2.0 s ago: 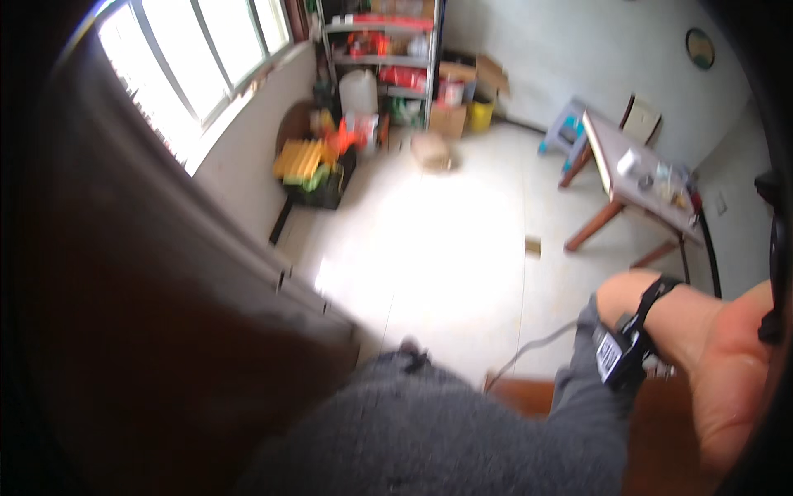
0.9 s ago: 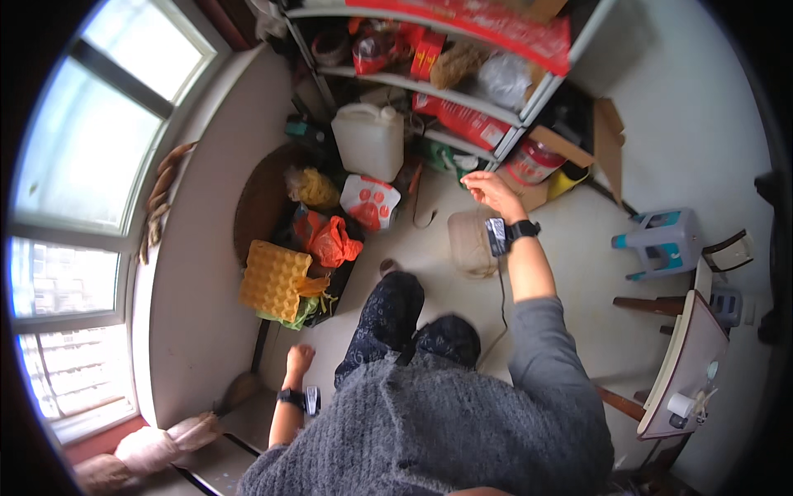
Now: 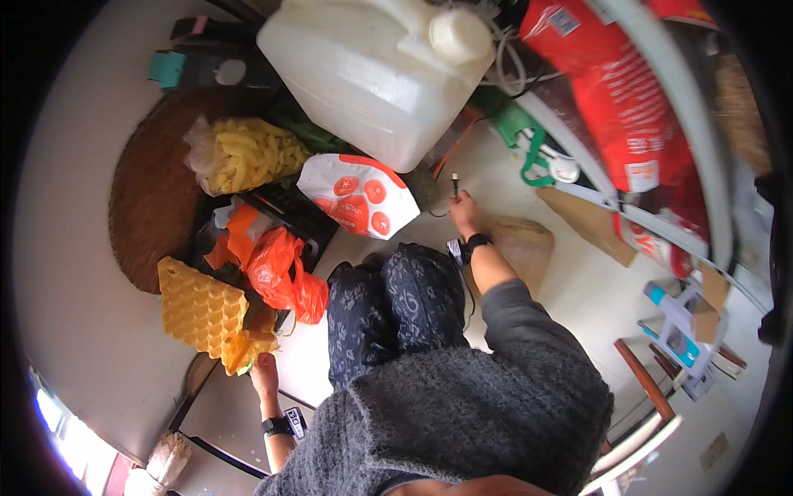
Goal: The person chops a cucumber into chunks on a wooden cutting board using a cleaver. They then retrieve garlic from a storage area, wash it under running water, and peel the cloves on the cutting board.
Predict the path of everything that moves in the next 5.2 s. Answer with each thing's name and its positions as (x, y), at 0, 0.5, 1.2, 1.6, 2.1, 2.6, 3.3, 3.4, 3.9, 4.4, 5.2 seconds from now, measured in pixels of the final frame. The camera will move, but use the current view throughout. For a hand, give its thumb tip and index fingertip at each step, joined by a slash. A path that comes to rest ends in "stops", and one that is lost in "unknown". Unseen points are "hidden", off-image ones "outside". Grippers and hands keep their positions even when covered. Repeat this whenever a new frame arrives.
black power cord with plug: (455, 188) (519, 44) (435, 5) (472, 6) (472, 6) (472, 6) (472, 6) (472, 6) hidden hidden hidden
left hand: (269, 355)/(269, 356) (276, 379)/(280, 378) (289, 391)/(293, 387) (307, 404)/(312, 402) (364, 406)/(368, 403) (378, 399)/(384, 396) (382, 396)/(388, 394) (380, 396)/(387, 394) (373, 412)/(380, 408) (334, 428)/(337, 423) unknown
right hand: (453, 200)/(457, 202) (524, 46)/(524, 44) (440, 22)/(436, 10) unknown

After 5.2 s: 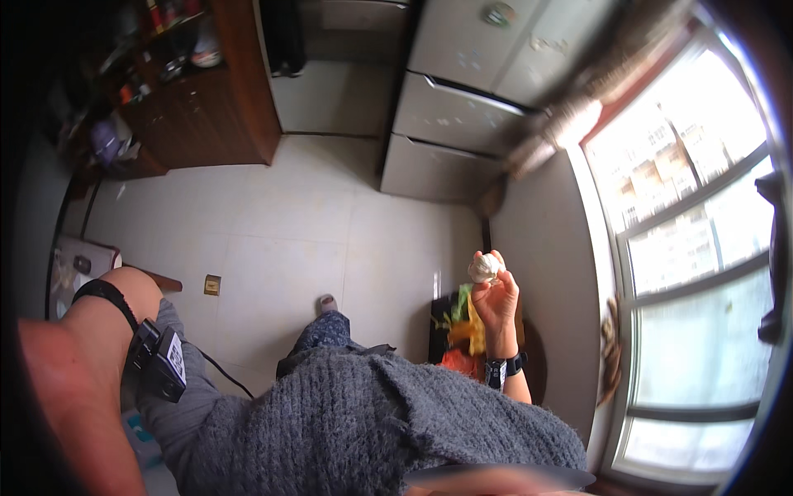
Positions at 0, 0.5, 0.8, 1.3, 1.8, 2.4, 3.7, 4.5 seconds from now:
white garlic bulb: (484, 267) (397, 135) (407, 69) (386, 12) outside outside outside outside
right hand: (501, 270)/(496, 252) (414, 129)/(404, 119) (418, 65)/(411, 59) (394, 10)/(391, 8) outside outside outside outside

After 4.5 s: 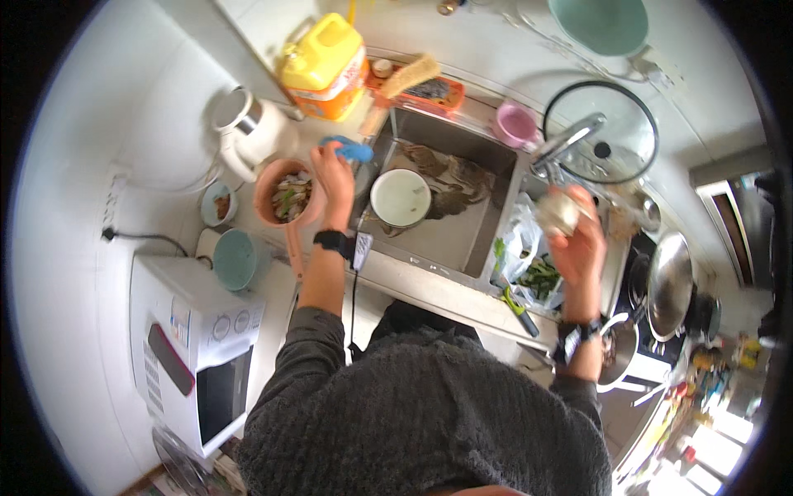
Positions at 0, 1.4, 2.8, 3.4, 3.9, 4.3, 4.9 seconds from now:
white garlic bulb: (558, 213) (472, 195) (466, 208) (477, 198) (477, 199) (480, 207) (471, 205)
left hand: (341, 161)/(336, 147) (468, 183)/(474, 185) (470, 214)/(470, 199) (476, 204)/(482, 192) (484, 203)/(485, 200) (484, 204)/(488, 204) (473, 180)/(482, 192)
right hand: (581, 218)/(572, 190) (472, 185)/(472, 189) (478, 207)/(476, 206) (481, 197)/(473, 205) (485, 203)/(478, 201) (487, 206)/(483, 211) (540, 271)/(564, 254)

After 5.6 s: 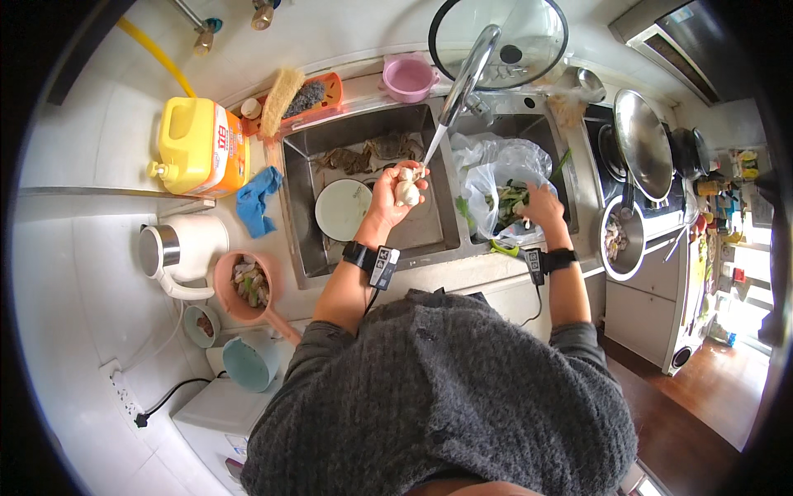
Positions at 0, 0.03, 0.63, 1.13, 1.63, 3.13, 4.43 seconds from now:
white garlic bulb: (408, 187) (407, 186) (410, 173) (401, 164) (421, 180) (413, 195) (419, 173)
left hand: (400, 166)/(414, 164) (402, 166)/(415, 163) (419, 174)/(415, 152) (396, 162)/(391, 157) (414, 163)/(424, 162) (409, 167)/(422, 173) (410, 165)/(422, 165)
right hand: (527, 198)/(530, 190) (530, 193)/(532, 186) (428, 152)/(422, 163) (406, 157)/(401, 162) (423, 161)/(423, 169) (421, 183)/(422, 182) (412, 171)/(419, 170)

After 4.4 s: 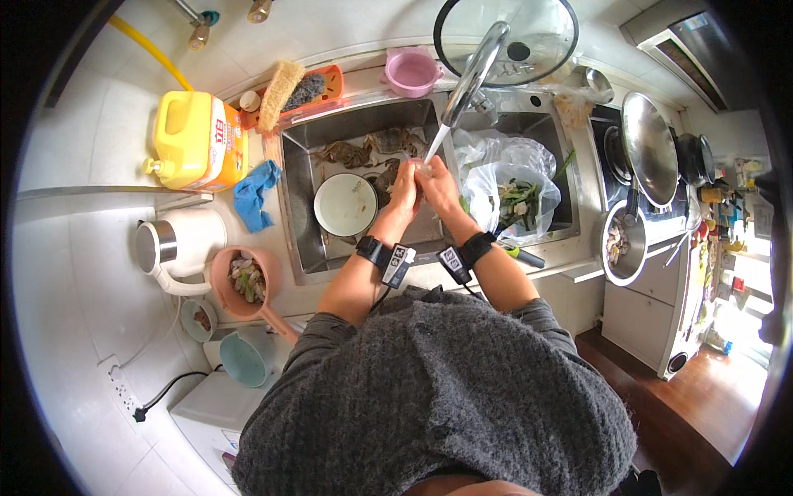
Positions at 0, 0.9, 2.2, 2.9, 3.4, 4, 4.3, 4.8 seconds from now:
white garlic bulb: (420, 170) (413, 175) (422, 171) (412, 171) (417, 168) (418, 159) (413, 167) (401, 159)
left hand: (410, 162)/(423, 162) (402, 161)/(413, 172) (414, 153)/(421, 173) (396, 163)/(408, 164) (399, 156)/(414, 160) (414, 159)/(421, 164) (399, 154)/(411, 160) (399, 157)/(402, 155)

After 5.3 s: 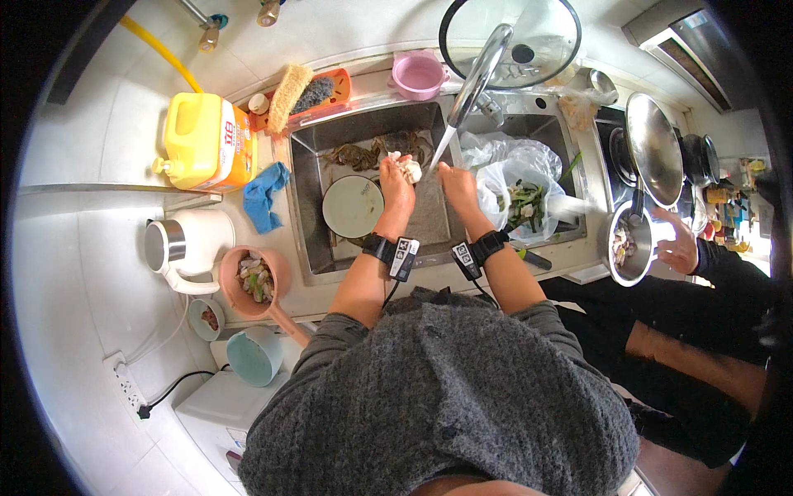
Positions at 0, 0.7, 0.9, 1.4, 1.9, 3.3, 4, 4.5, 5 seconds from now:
white garlic bulb: (408, 169) (419, 170) (416, 177) (420, 164) (420, 167) (427, 160) (454, 194) (461, 195) (425, 173)
left hand: (389, 159)/(398, 154) (409, 156)/(415, 157) (406, 158)/(413, 162) (410, 159)/(420, 156) (406, 167)/(414, 166) (404, 208)/(406, 199) (383, 167)/(381, 160) (429, 192)/(427, 177) (418, 163)/(425, 159)
right hand: (438, 165)/(441, 176) (419, 189)/(425, 168) (425, 183)/(422, 170) (427, 172)/(431, 164) (416, 181)/(425, 171) (424, 170)/(429, 169) (449, 200)/(452, 196) (453, 203)/(460, 195) (423, 179)/(427, 170)

